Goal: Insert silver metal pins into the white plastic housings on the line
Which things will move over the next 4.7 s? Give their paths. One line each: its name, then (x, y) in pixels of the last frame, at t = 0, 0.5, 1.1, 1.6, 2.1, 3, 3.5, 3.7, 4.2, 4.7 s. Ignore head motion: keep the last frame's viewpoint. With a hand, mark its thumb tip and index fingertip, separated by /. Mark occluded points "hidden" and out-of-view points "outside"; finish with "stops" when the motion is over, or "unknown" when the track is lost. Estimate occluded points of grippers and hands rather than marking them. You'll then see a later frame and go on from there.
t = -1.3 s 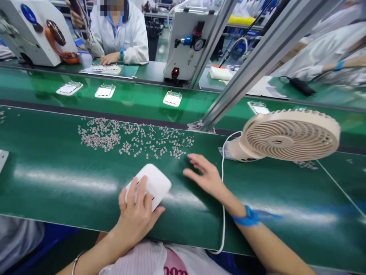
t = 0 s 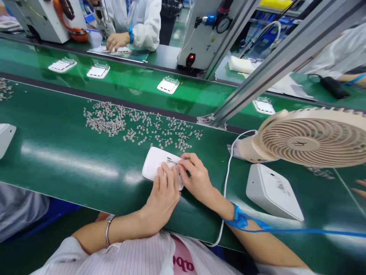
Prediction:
white plastic housing: (162, 168) (161, 168) (159, 167) (160, 166) (19, 148) stops
white plastic housing: (273, 192) (273, 192) (273, 192) (273, 192) (228, 185) (163, 173) (163, 172) stops
silver metal pin: hidden hidden hidden hidden hidden (194, 136) (184, 151) (175, 164) stops
left hand: (174, 185)/(175, 166) (175, 182)/(175, 164) (174, 182)/(175, 165) (176, 183)/(174, 164) (129, 177)/(112, 156) (170, 193)/(169, 166) (170, 186)/(167, 164) (168, 185)/(170, 165) (179, 191)/(174, 165) (181, 187)/(175, 163)
right hand: (179, 166)/(174, 166) (181, 164)/(177, 167) (183, 171)/(176, 166) (192, 166)/(188, 163) unknown

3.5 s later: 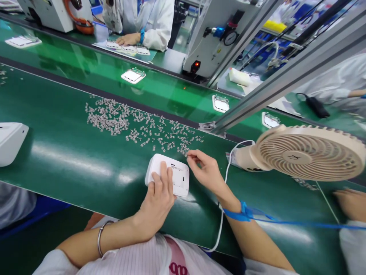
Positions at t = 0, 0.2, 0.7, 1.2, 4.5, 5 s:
silver metal pin: (186, 156) (179, 168) (180, 168) (180, 169) hidden hidden
left hand: (171, 190)/(171, 168) (170, 189)/(173, 169) (179, 196)/(177, 169) (182, 192)/(178, 167) unknown
right hand: (189, 157)/(185, 157) (185, 168)/(181, 172) (185, 169)/(180, 171) (187, 176)/(180, 171) (180, 155)/(184, 161) (190, 153)/(198, 138)

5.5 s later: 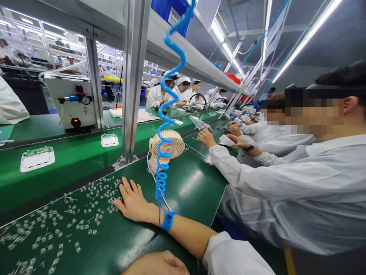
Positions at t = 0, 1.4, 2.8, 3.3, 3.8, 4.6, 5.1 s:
left hand: outside outside (186, 270)/outside stops
right hand: (113, 202)/(117, 185) (123, 202)/(121, 201) (124, 196)/(124, 202) (124, 196)/(122, 201) (128, 196)/(126, 200) (127, 200)/(125, 203) (127, 200)/(125, 203)

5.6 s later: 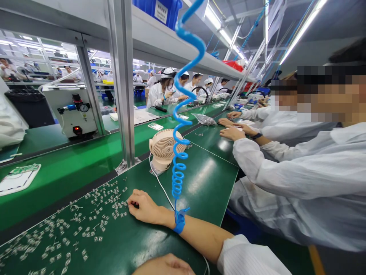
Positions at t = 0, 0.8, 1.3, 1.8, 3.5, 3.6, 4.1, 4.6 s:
white plastic housing: (223, 143) (223, 143) (188, 178) (189, 180) outside outside outside outside
silver metal pin: hidden hidden hidden hidden (149, 274) (155, 259) (139, 263) (139, 261)
left hand: outside outside outside outside outside outside outside outside/(151, 271)
right hand: (131, 205)/(129, 208) (132, 203)/(131, 209) (172, 183)/(169, 182) (180, 185)/(178, 185) (157, 262)/outside (160, 251)/(158, 262) (145, 257)/(146, 264) (144, 252)/(144, 260)

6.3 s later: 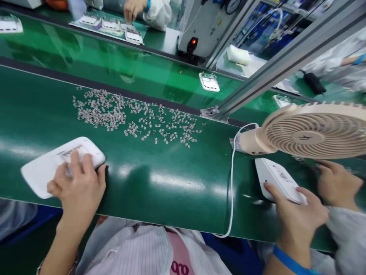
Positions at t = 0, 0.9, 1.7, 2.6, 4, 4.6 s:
white plastic housing: (62, 166) outside stops
white plastic housing: (278, 182) (168, 179) (166, 167) (167, 166) outside outside
silver metal pin: hidden (184, 143) (180, 163) (181, 163) hidden hidden
left hand: (108, 169)/(95, 151) (175, 206)/(174, 178) (182, 189)/(177, 163) (180, 183)/(179, 163) (86, 144)/(54, 135) (150, 113)/(144, 100)
right hand: (264, 183)/(288, 181) (188, 145)/(184, 146) (185, 164)/(183, 167) (188, 175)/(181, 167) (189, 162)/(189, 154) (190, 163)/(189, 156)

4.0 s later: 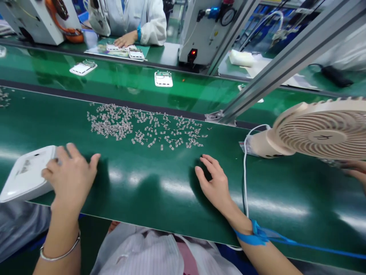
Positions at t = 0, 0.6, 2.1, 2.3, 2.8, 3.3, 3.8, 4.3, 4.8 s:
white plastic housing: (30, 174) (23, 177) stops
left hand: (99, 153)/(74, 146) (156, 121)/(150, 109) (125, 99)/(113, 91) (127, 106)/(116, 96) (129, 119)/(124, 108) (130, 122)/(120, 109) (127, 123)/(121, 111) (128, 127)/(129, 126) (130, 133)/(130, 132)
right hand: (197, 167)/(197, 159) (198, 168)/(197, 161) (204, 159)/(202, 158) (203, 159)/(202, 158) (201, 161)/(200, 159) stops

